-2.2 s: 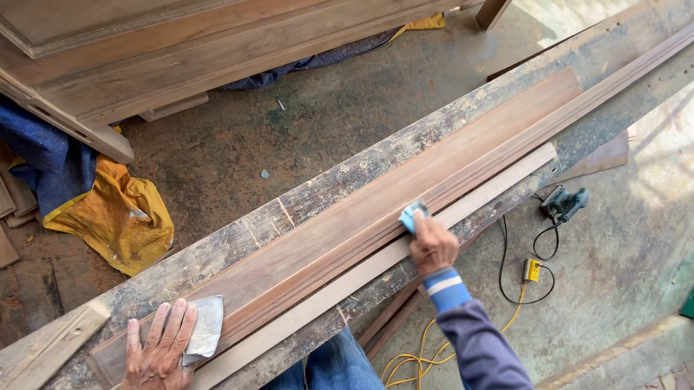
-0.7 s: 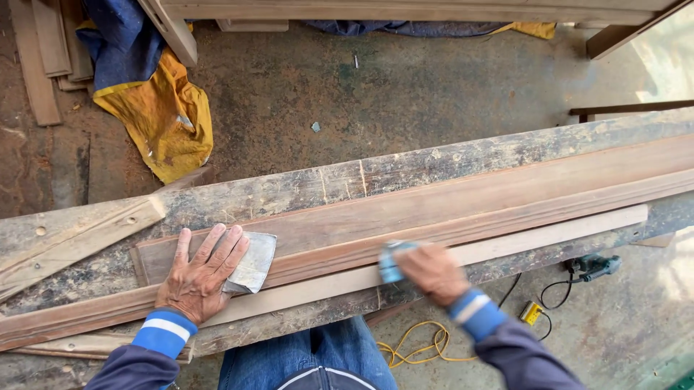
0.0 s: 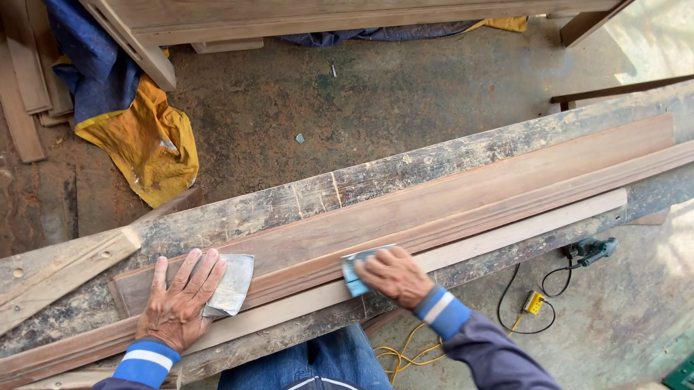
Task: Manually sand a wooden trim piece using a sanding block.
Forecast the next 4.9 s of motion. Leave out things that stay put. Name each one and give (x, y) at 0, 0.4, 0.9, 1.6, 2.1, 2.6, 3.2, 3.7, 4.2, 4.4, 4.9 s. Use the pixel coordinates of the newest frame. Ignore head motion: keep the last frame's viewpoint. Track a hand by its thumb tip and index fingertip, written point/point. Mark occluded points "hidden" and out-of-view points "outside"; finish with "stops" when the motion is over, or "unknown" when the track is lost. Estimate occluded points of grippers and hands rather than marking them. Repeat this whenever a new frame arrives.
folded blue sandpaper: (359, 271) (357, 270) (411, 249) (501, 216) (491, 220) (477, 224) (417, 247) (457, 222) (412, 238) (412, 234) (410, 233)
worn gray-white sandpaper sheet: (230, 285) (230, 283) (228, 284) (218, 288) (218, 286) (215, 289) (216, 291) (222, 287) stops
left hand: (210, 309)/(227, 260) (207, 309)/(227, 258) (219, 299)/(222, 261) (204, 292)/(208, 266) (205, 295)/(207, 267) (201, 290)/(205, 269) (204, 289)/(208, 269) (201, 291)/(211, 264) (204, 288)/(215, 261) (214, 297)/(218, 260) (214, 304)/(217, 262)
right hand: (372, 275)/(356, 261) (379, 272)/(363, 258) (425, 255)/(415, 240) (510, 225)/(500, 211) (498, 228)/(494, 214) (488, 232)/(482, 217) (437, 249)/(430, 239) (445, 222)/(455, 222) (397, 256)/(416, 223) (404, 254)/(413, 229) (408, 246)/(413, 235)

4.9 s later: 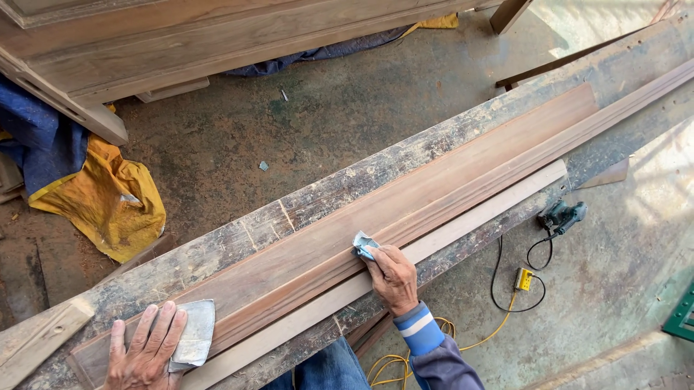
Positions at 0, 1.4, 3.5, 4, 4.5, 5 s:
folded blue sandpaper: (364, 246) (433, 213) (398, 217) (421, 218) (471, 206) (515, 186)
worn gray-white sandpaper sheet: (194, 334) (192, 328) hidden hidden (218, 324) (196, 329)
left hand: (188, 357)/(182, 315) (180, 342)/(176, 315) unknown
right hand: (365, 259)/(367, 247) (429, 217)/(426, 228) (394, 217)/(398, 222) (420, 216)/(421, 224) (467, 206)/(468, 211) (503, 188)/(502, 188)

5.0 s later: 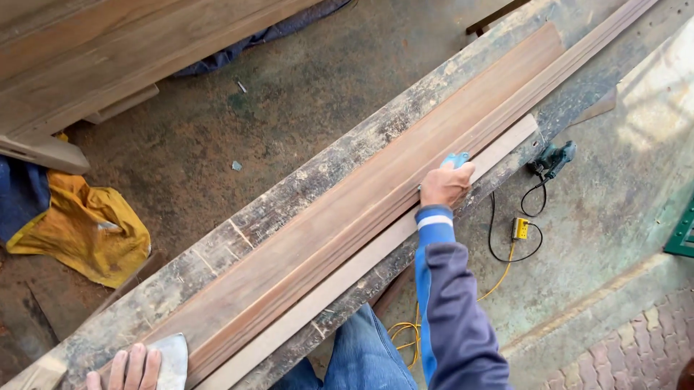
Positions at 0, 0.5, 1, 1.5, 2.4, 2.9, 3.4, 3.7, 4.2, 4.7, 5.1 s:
folded blue sandpaper: (455, 161) (419, 184) (321, 249) (263, 299) (324, 261) (280, 301) (259, 325) (331, 269) (337, 257) (266, 320) (241, 341)
worn gray-white sandpaper sheet: (170, 362) (180, 371) (164, 366) (162, 364) (160, 372) (169, 369) (177, 368) (178, 369) (176, 367) (173, 369) (169, 373)
left hand: (159, 356)/(157, 344) (170, 378)/(163, 358) (161, 386)/(147, 353) (155, 385)/(142, 349) outside/(140, 355) outside/(153, 349) outside/(159, 349) outside/(160, 351) outside/(157, 351) outside/(150, 356) outside/(149, 358)
right hand: (443, 166)/(445, 166) (417, 185)/(421, 189) (318, 251)/(328, 244) (255, 304)/(268, 301) (341, 268)/(321, 259) (307, 301)/(285, 296) (286, 322)/(269, 319) (346, 267)/(331, 266) (355, 253)/(336, 255) (289, 313)/(267, 316) (268, 339)/(245, 341)

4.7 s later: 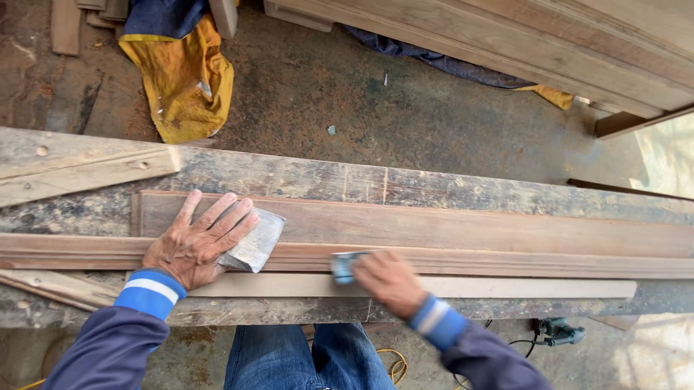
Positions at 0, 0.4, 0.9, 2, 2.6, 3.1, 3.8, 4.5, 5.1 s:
folded blue sandpaper: (347, 266) (314, 265) (482, 262) (428, 272) (288, 268) (183, 267) (275, 271) (345, 273) (364, 274)
worn gray-white sandpaper sheet: (256, 239) (249, 240) (246, 241) (254, 238) (144, 206) (130, 218) stops
left hand: (225, 248)/(255, 213) (217, 253)/(253, 214) (216, 260)/(251, 214) (222, 250)/(255, 214) (105, 217)/(119, 172) (98, 235)/(112, 188) (106, 242)/(116, 191) stops
right hand: (370, 278)/(353, 265) (336, 283)/(321, 269) (495, 278)/(485, 261) (447, 289)/(432, 272) (308, 288)/(294, 270) (205, 289)/(192, 270) (295, 291)/(279, 274) (354, 289)/(344, 273) (381, 290)/(368, 275)

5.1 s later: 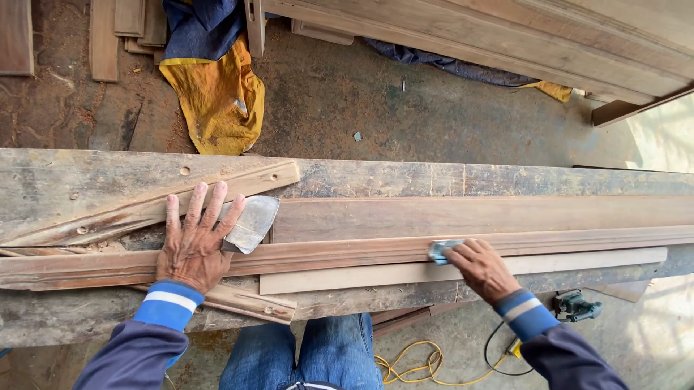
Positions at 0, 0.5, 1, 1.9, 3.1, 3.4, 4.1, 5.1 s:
folded blue sandpaper: (441, 250) (391, 251) (362, 255) (478, 244) (343, 259) (252, 266) (297, 268) (252, 270)
worn gray-white sandpaper sheet: (252, 222) (247, 224) (246, 221) (240, 219) stops
left hand: (228, 244)/(242, 198) (235, 235)/(239, 198) (236, 234)/(242, 196) (232, 228)/(234, 194) (213, 242)/(219, 192) (208, 240)/(219, 192) (218, 240)/(215, 192) (211, 245)/(218, 193)
right hand: (458, 262)/(446, 250) (411, 265)/(398, 252) (383, 267)/(371, 253) (496, 254)/(485, 242) (368, 274)/(348, 258) (273, 282)/(258, 267) (323, 279)/(305, 266) (275, 275)/(264, 272)

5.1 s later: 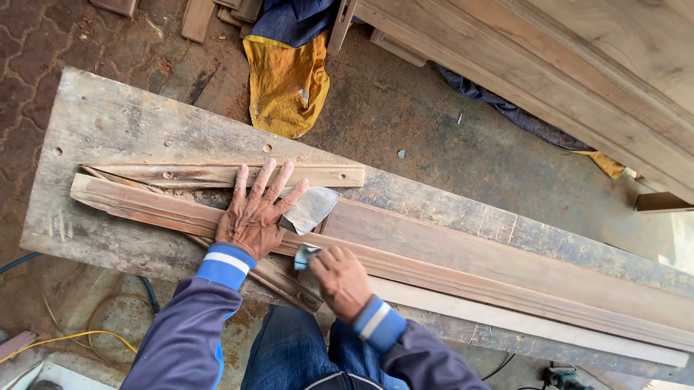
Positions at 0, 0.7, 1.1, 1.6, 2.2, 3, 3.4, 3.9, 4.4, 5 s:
folded blue sandpaper: (306, 257) (330, 258) (453, 288) (495, 300) (486, 296) (511, 297) (497, 295) (507, 295) (502, 295) (463, 290)
worn gray-white sandpaper sheet: (311, 209) (306, 207) (302, 209) (302, 211) (312, 212) (312, 212) (282, 208) (310, 208) (310, 205) (303, 200)
left hand: (280, 223)/(305, 180) (289, 212)/(306, 179) (288, 213)/(303, 185) (293, 214)/(309, 187) (306, 216)/(315, 187) (309, 216)/(316, 186) (276, 211)/(288, 182) (305, 207)/(315, 180) (302, 206)/(316, 179) (289, 203)/(307, 173)
right hand: (324, 268)/(316, 262) (351, 281)/(344, 266) (468, 307)/(459, 292) (504, 315)/(495, 299) (502, 312)/(491, 298) (523, 314)/(515, 297) (509, 309)/(505, 296) (519, 308)/(514, 295) (513, 308)/(505, 293) (466, 286)/(463, 289)

